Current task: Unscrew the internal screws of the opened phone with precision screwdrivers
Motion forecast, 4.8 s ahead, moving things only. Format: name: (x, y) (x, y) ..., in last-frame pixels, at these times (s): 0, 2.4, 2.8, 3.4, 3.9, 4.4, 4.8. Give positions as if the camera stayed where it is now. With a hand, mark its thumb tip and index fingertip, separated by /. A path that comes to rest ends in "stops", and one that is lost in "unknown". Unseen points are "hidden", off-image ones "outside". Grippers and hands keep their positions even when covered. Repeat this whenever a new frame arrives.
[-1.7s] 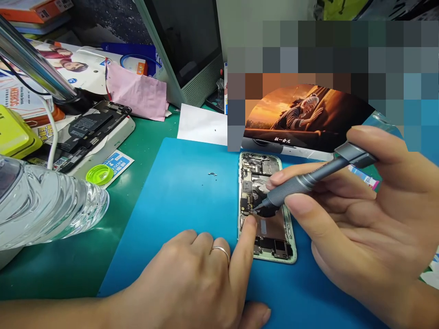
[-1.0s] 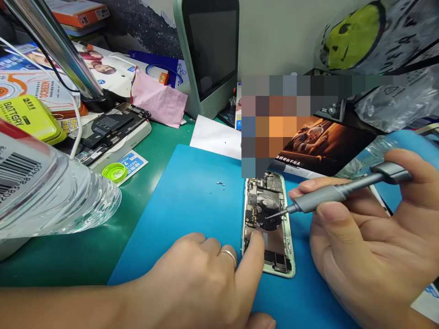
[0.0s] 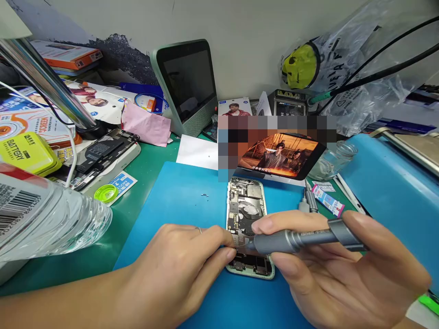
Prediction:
gray precision screwdriver: (298, 240) outside (295, 291) (276, 311) (302, 328) outside (306, 321)
small metal bracket: (204, 195) (208, 191) (218, 212) (238, 257) (251, 261) (252, 259) (253, 257)
left hand: (228, 252)/(232, 261) (204, 189)/(204, 195) (229, 227)/(222, 242) (242, 253)/(239, 272) (253, 264)/(251, 282) (261, 265)/(258, 281) (256, 258)/(252, 288)

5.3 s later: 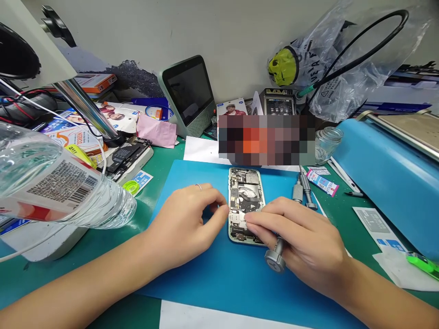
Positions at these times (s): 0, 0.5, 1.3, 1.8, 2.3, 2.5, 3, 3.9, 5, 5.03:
gray precision screwdriver: (277, 252) (258, 242) (252, 240) (252, 240) (253, 239) (252, 239) (252, 239) (255, 233) stops
small metal bracket: (244, 216) (237, 217) (234, 220) (235, 221) (236, 221) (236, 221) (236, 220) (236, 216) stops
left hand: (226, 207)/(226, 217) (226, 210)/(225, 219) (231, 217)/(225, 219) stops
right hand: (254, 222)/(246, 222) (246, 221)/(240, 223) (243, 223)/(238, 225) (244, 224)/(236, 223) (244, 223)/(237, 224) (244, 223)/(237, 224) (246, 222)/(236, 224) (247, 219)/(238, 219) stops

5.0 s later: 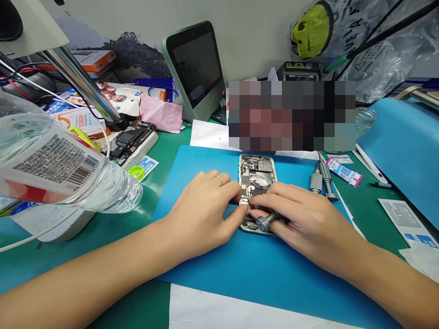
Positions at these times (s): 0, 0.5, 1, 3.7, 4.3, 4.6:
gray precision screwdriver: (268, 220) (281, 223) (363, 246) (255, 169) (356, 165) (371, 183)
tiny screw: hidden hidden hidden (217, 173) (269, 185) (271, 195)
left hand: (244, 203)/(236, 206) (243, 203)/(236, 207) (247, 207)/(235, 208) (278, 323)/outside (268, 226)/(255, 247) (265, 207)/(267, 224)
right hand: (261, 208)/(249, 206) (266, 206)/(256, 205) (374, 234)/(303, 223) (243, 175)/(237, 164) (322, 172)/(392, 123) unknown

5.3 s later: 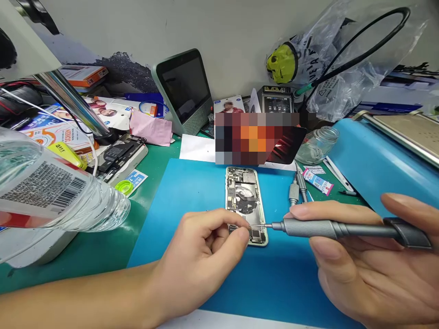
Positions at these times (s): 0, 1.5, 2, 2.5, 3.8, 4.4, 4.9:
gray precision screwdriver: (340, 229) (326, 234) (326, 233) (329, 229) stops
left hand: (248, 230)/(251, 239) (244, 224)/(247, 239) (244, 224)/(244, 246) (245, 226)/(248, 243) (244, 225)/(253, 240) (247, 225)/(249, 249) (245, 226)/(246, 251)
right hand: (302, 223)/(408, 183) (290, 231)/(311, 209) unknown

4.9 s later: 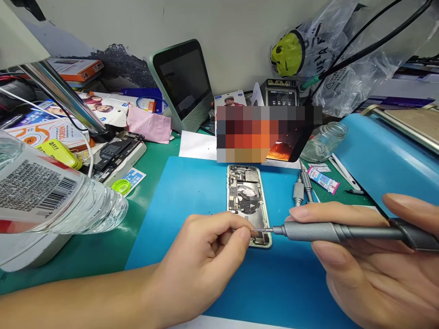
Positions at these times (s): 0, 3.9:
gray precision screwdriver: (343, 232) (255, 218)
left hand: (248, 229)/(249, 254) (265, 293)/(238, 254)
right hand: (307, 228)/(399, 187) (246, 227)/(236, 205)

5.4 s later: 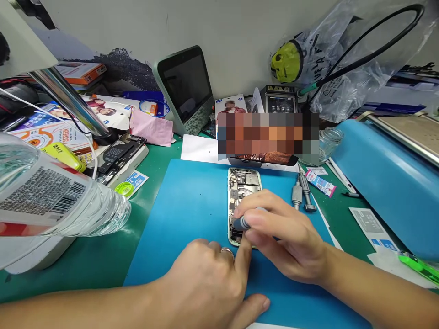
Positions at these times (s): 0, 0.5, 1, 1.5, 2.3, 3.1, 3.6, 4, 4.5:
gray precision screwdriver: (244, 223) (243, 218) (242, 216) (241, 219) (245, 219) (256, 213) (254, 212) (254, 211) (251, 217)
left hand: (260, 295)/(239, 259) (265, 299)/(245, 239) (266, 298)/(243, 244) (262, 298)/(238, 262) (262, 296)/(239, 262) (261, 295)/(249, 235) (260, 293)/(248, 234) (261, 295)/(251, 232) (259, 294)/(244, 245)
right hand: (254, 229)/(244, 219) (261, 218)/(241, 208) (250, 222)/(240, 212) (251, 225)/(241, 214) (250, 226)/(249, 210) (259, 221)/(262, 200) (257, 220)/(257, 199) (257, 218)/(259, 196) (253, 224)/(245, 207)

